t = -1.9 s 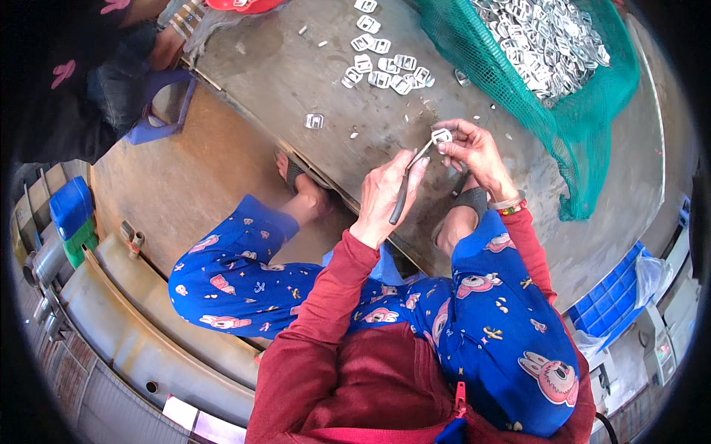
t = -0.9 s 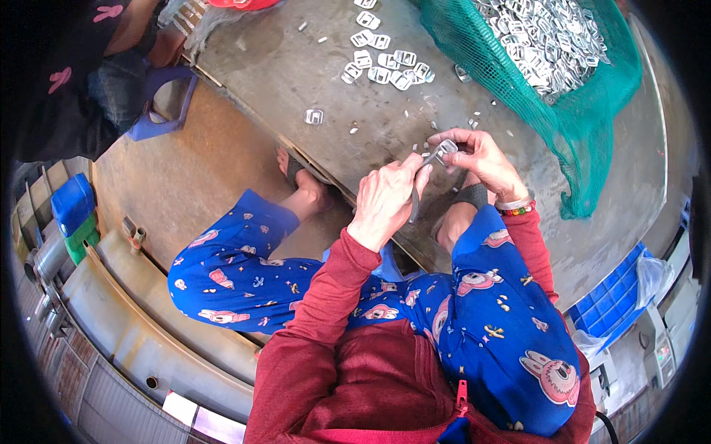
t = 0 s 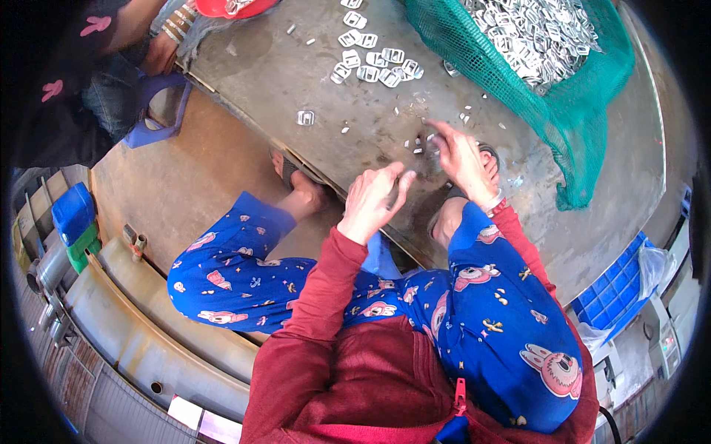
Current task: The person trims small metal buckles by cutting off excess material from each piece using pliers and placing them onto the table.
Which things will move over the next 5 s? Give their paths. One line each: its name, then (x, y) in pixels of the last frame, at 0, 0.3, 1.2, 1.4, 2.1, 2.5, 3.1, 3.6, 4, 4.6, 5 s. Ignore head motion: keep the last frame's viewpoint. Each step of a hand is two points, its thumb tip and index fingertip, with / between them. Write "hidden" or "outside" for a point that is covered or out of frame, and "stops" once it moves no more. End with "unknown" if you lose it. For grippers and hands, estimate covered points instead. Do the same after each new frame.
dark-handled cutting pliers: (397, 186) (384, 174) (386, 165) (396, 166) (402, 169) (387, 167) (406, 171) (407, 168) (415, 164) (423, 167) (416, 164)
small silver metal buckle: (450, 68) (450, 68) (428, 109) (425, 123) (424, 136) (431, 136) (431, 144) (420, 144) (426, 140) (433, 132) (433, 147)
left hand: (412, 178)/(406, 175) (392, 162)/(380, 168) (398, 149)/(393, 149) (407, 146)/(401, 146) (411, 152)/(403, 158) (399, 156)/(388, 161) (414, 162)/(399, 162) (411, 157)/(396, 161) (418, 152)/(404, 159) (424, 152)/(410, 158) (420, 164)/(408, 167)
right hand: (434, 143)/(425, 126) (498, 114)/(493, 90) (436, 100)/(422, 102) (435, 116)/(421, 114) (429, 131)/(416, 132) (432, 131)/(424, 127) (427, 153)/(419, 139) (426, 147)/(416, 134) (428, 132)/(419, 133) (437, 126)/(426, 127) (430, 136)/(425, 146)

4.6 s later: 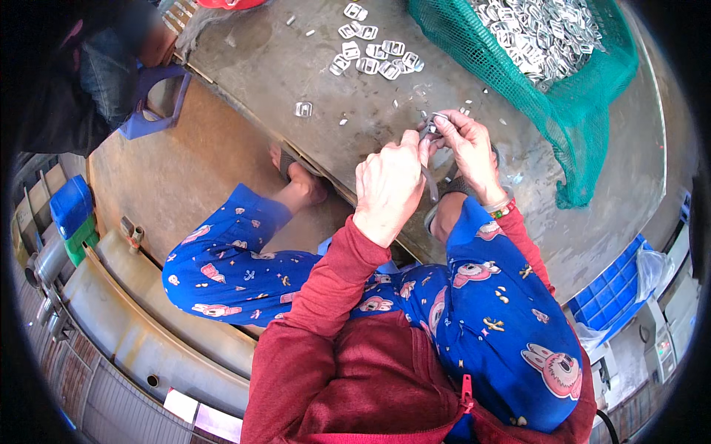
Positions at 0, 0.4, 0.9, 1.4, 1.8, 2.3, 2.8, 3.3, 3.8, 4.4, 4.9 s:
dark-handled cutting pliers: (423, 160) (416, 157) (414, 155) (382, 160) (412, 162) (392, 164) (411, 164) (388, 160) (374, 166) (404, 145) (416, 155)
small silver metal buckle: (434, 125) (434, 140) (432, 143) (445, 143) (441, 141) (446, 148) (438, 140) (491, 105) hidden hidden hidden
small silver metal buckle: (419, 65) (419, 65) (419, 65) (419, 65) (419, 65) (419, 65) (419, 65) (419, 65) (414, 65) (439, 107) (429, 113)
left hand: (425, 145)/(410, 151) (420, 157)/(408, 160) (420, 157)/(404, 161) (396, 147)/(407, 167) (425, 159)/(412, 161) (414, 158)/(423, 179) (419, 156)/(412, 154) (405, 150)/(402, 153) (391, 148)/(389, 150) (412, 133)/(405, 128) (413, 137)/(399, 142)
right hand: (438, 118)/(427, 120) (432, 129)/(426, 139) (431, 129)/(422, 138) (450, 127)/(438, 142) (441, 124)/(439, 136) (446, 128)/(437, 142) (439, 125)/(432, 136) (494, 111)/(495, 95) (417, 63)/(423, 49) (427, 120)/(420, 89) (429, 128)/(417, 99)

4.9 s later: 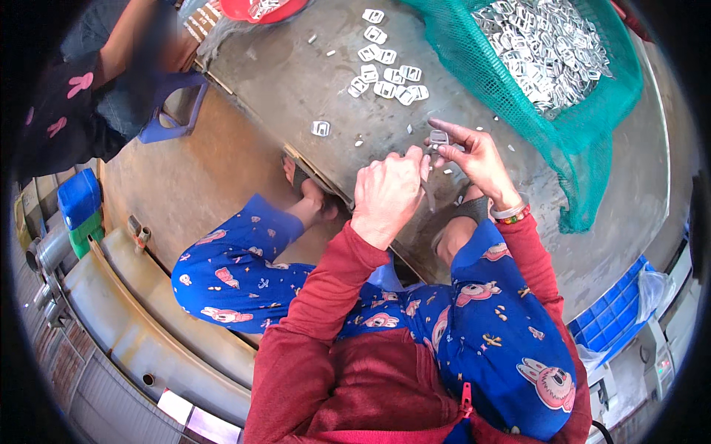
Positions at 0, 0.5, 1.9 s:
dark-handled cutting pliers: (425, 178) (402, 170) (368, 165)
small silver metal buckle: (439, 138) (427, 149) (573, 79)
left hand: (423, 161)/(410, 165) (423, 162)/(414, 161) (387, 148)/(385, 146)
right hand: (439, 152)/(428, 124) (431, 145)/(421, 130) (552, 79)/(559, 60)

